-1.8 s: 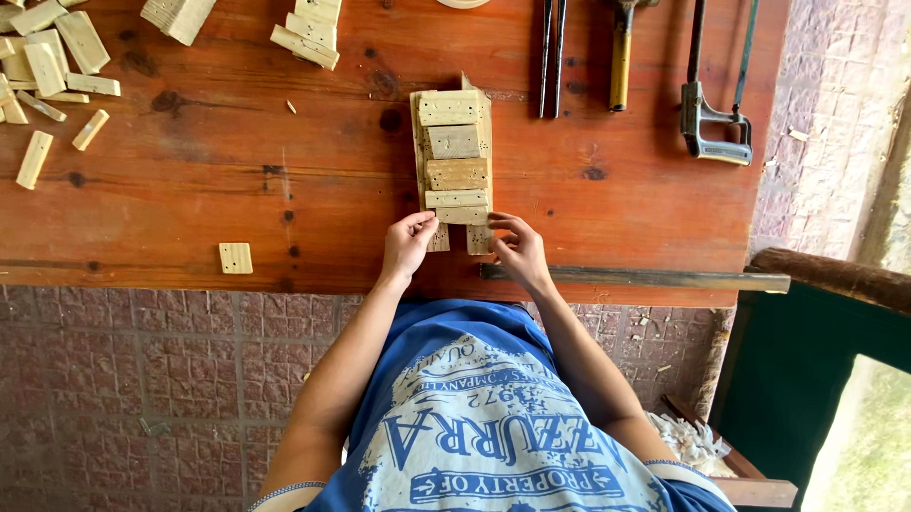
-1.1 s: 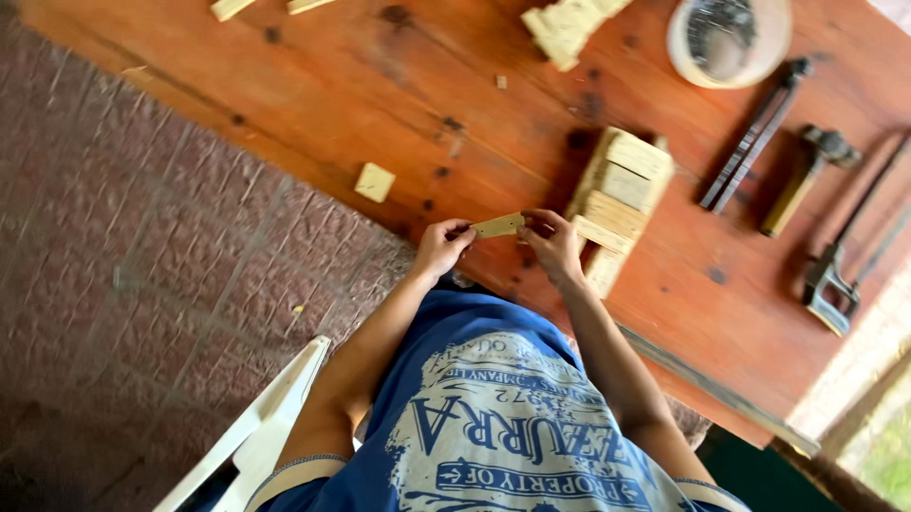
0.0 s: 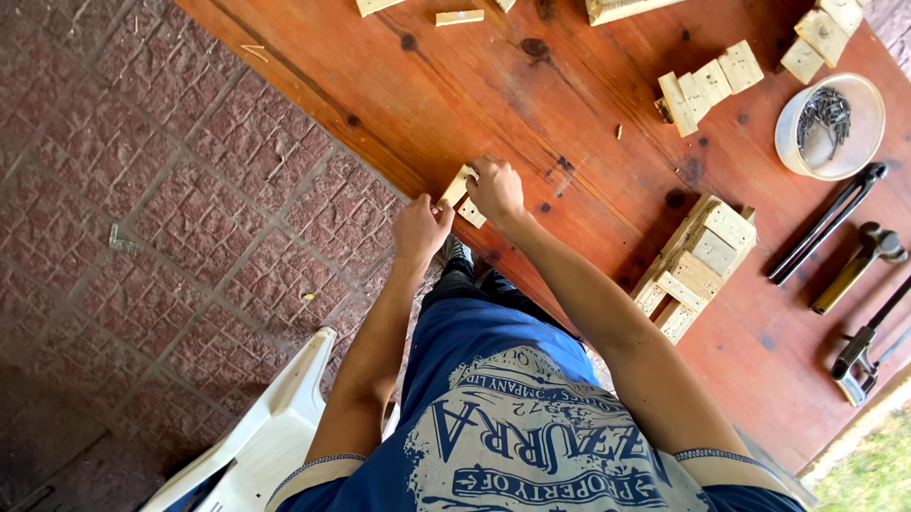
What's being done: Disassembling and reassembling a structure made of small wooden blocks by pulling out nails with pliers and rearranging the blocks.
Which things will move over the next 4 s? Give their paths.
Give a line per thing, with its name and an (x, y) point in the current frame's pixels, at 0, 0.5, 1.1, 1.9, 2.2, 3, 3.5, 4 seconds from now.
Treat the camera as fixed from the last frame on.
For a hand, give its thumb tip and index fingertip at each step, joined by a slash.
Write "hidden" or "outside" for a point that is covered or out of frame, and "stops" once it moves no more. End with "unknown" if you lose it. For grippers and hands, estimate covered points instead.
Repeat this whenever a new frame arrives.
narrow pale wooden slat: (680, 292) (680, 292) (680, 292) (653, 296) (579, 260) (455, 184) stops
left hand: (446, 205)/(432, 211) (481, 213)/(461, 221) (683, 301)/(685, 283) (643, 300)/(639, 283) (561, 267)/(554, 255) (437, 204)/(430, 209) (451, 201)/(447, 222) (622, 249)/(610, 251)
right hand: (468, 180)/(467, 167) (512, 212)/(514, 202) (719, 335)/(723, 327) (695, 313)/(694, 304) (614, 270)/(616, 259) (474, 171)/(476, 159) (516, 196)/(521, 189) (659, 284)/(659, 277)

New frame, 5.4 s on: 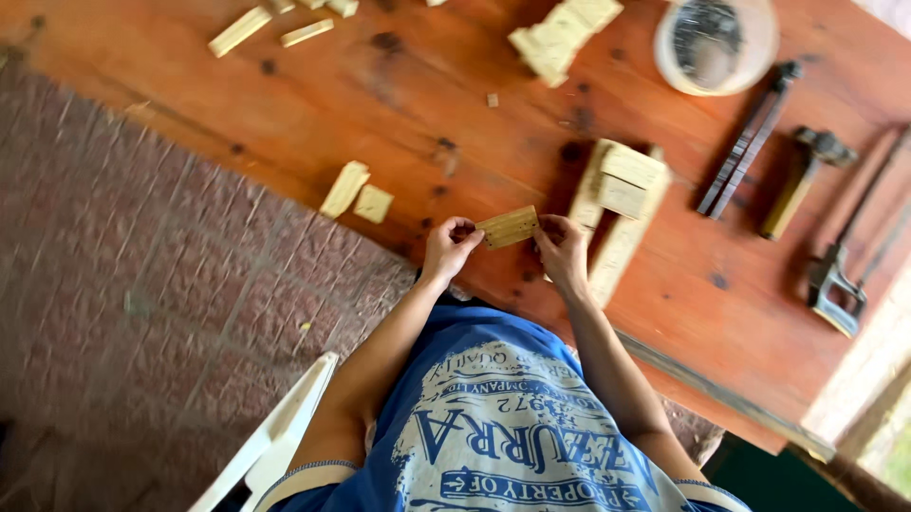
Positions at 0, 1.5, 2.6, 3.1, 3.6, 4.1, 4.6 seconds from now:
wide tan wooden block: (508, 228) (355, 197) stops
greyish wooden block: (622, 196) (622, 196) (627, 195) (551, 215) (405, 222) (379, 209) (383, 204)
left hand: (479, 230)/(471, 225) (349, 229)/(355, 237) (614, 195)/(608, 181) (534, 216)/(528, 211) (384, 237)/(386, 236) (359, 229)/(361, 226) (424, 220)/(427, 230)
right hand: (535, 230)/(540, 218) (409, 202)/(412, 198) (656, 219)/(665, 205) (580, 223)/(583, 206) (421, 212)/(418, 200) (392, 199)/(392, 186) (456, 209)/(459, 201)

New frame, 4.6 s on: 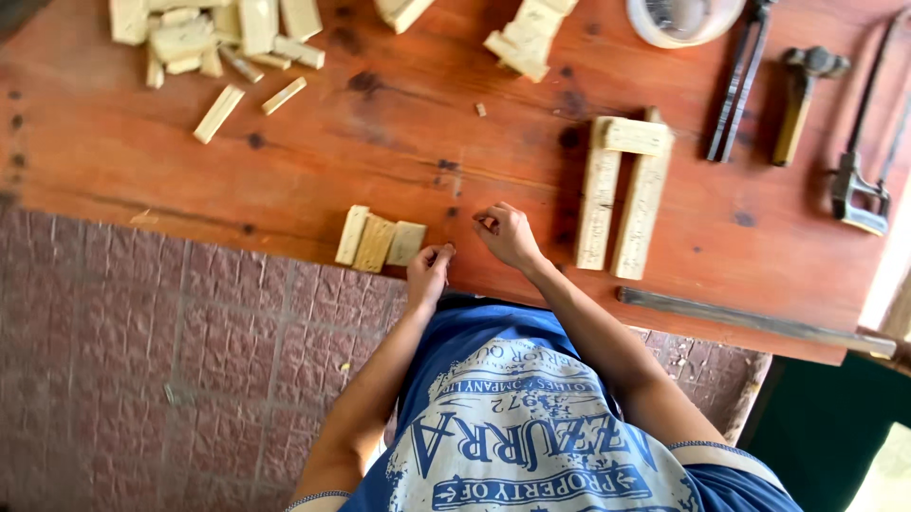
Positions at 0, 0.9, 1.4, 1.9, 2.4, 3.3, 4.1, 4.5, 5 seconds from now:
wide pale wooden block with holes: (635, 137) (632, 129) (618, 135) (497, 220) (401, 241) stops
long square-ended wooden beam: (599, 193) (599, 193) (599, 193) (599, 193) (599, 193) (599, 193) (598, 192) (599, 188) (593, 166)
long wooden beam with angled tip: (642, 201) (642, 201) (642, 201) (642, 201) (642, 201) (642, 201) (639, 197) (626, 194) (607, 179)
left hand: (448, 245)/(453, 253) (610, 130)/(608, 116) (611, 134)/(595, 124) (485, 260)/(483, 250) (396, 286)/(394, 274) (484, 251)/(487, 251) (610, 222)/(589, 214) (621, 209)/(593, 190) (606, 188)/(588, 164)
right hand: (477, 225)/(477, 217) (667, 148)/(673, 128) (641, 151)/(653, 133) (517, 213)/(515, 189) (415, 237)/(403, 219) (548, 246)/(546, 235) (657, 222)/(669, 200) (635, 221)/(642, 198) (609, 206)/(620, 184)

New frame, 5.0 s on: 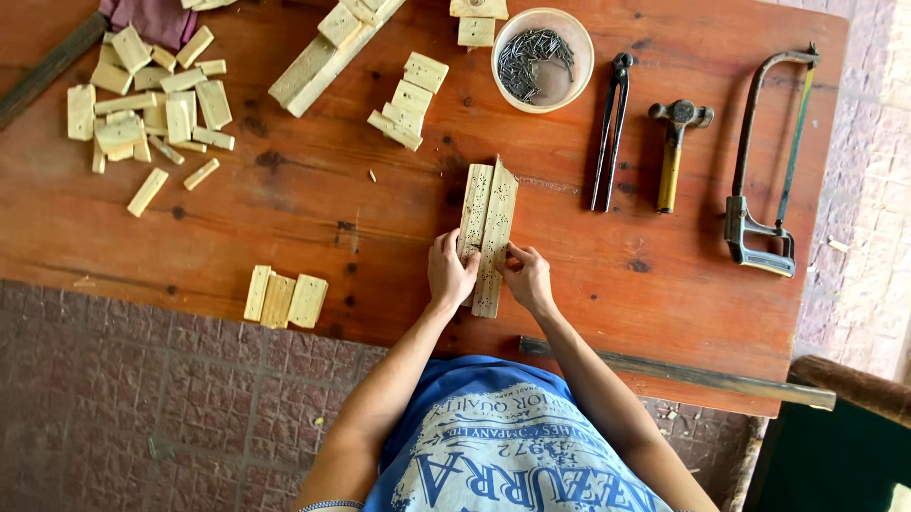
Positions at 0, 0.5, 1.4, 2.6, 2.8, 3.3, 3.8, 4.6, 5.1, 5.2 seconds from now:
long square-ended wooden beam: (473, 229) (446, 194) stops
long wooden beam with angled tip: (495, 239) (470, 202) stops
left hand: (474, 250)/(458, 229) (463, 216)/(431, 190) (516, 278)/(514, 272) (519, 345)/(517, 327) (497, 350)/(495, 336) (518, 358)/(516, 350) (654, 414)/(654, 404) (792, 424)/(804, 402) (840, 424)/(856, 403) (834, 423)/(850, 404)
right hand: (497, 264)/(509, 243) (469, 227)/(482, 205) (555, 280)/(554, 272) (531, 325)/(528, 314) (507, 335)/(505, 324) (548, 368)/(548, 356) (678, 427)/(678, 417) (794, 458)/(794, 449) (862, 429)/(873, 427) (857, 429)/(863, 429)

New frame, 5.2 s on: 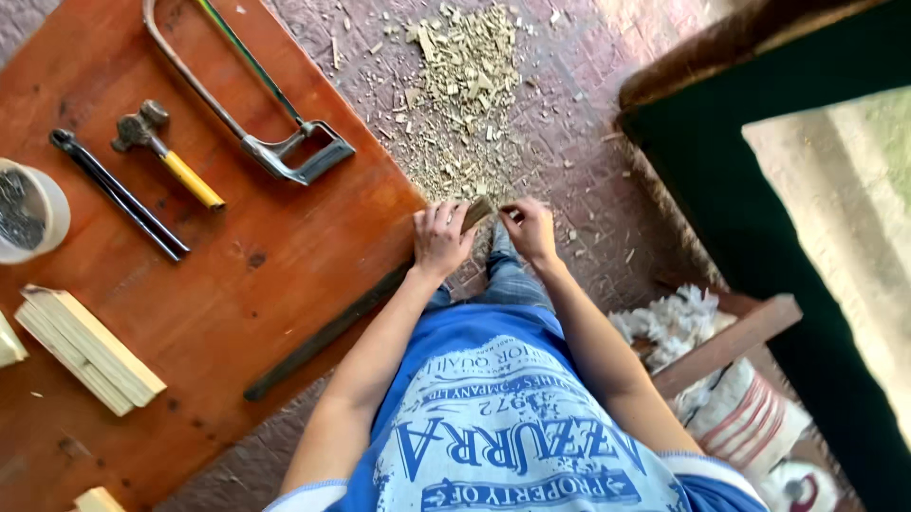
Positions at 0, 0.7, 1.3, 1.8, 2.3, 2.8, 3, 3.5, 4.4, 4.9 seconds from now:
long dark wooden stick: (370, 300) (369, 300) (366, 301) (357, 314) (343, 320) (333, 320) (324, 324) (320, 329) (327, 324) (325, 319)
metal hacksaw: (242, 88) (242, 88) (242, 88) (242, 88) (242, 88) (238, 85) (230, 78) (251, 91) (494, 142) (461, 182)
left hand: (475, 232)/(468, 208) (472, 223)/(467, 199) (471, 227)/(467, 204) (462, 237)/(457, 217) (452, 240)/(441, 227) (443, 247)/(432, 227) (438, 250)/(427, 234) (423, 247)/(415, 234) (406, 199)/(402, 190) (425, 199)/(419, 204)
right hand: (500, 216)/(503, 212) (498, 214)/(495, 209) (500, 221)/(500, 219) (497, 206)/(492, 201) (420, 201)/(415, 195) (316, 190)/(297, 169) (310, 200)/(290, 171) (305, 203)/(296, 164) (538, 188)/(552, 208) (515, 236)/(526, 255)

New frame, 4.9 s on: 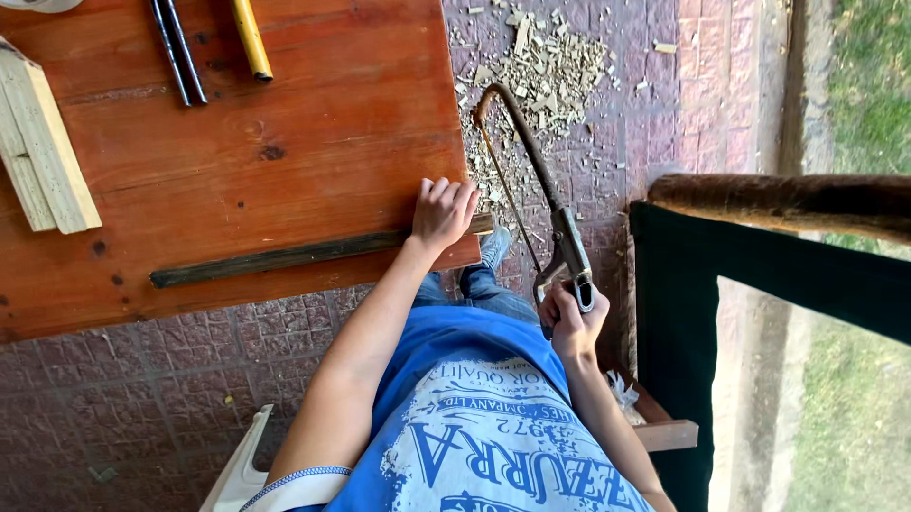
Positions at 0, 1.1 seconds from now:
metal hacksaw: (532, 203) (503, 213)
left hand: (478, 194)/(470, 194) (477, 226)/(471, 207)
right hand: (555, 281)/(555, 303) (511, 294)/(515, 321)

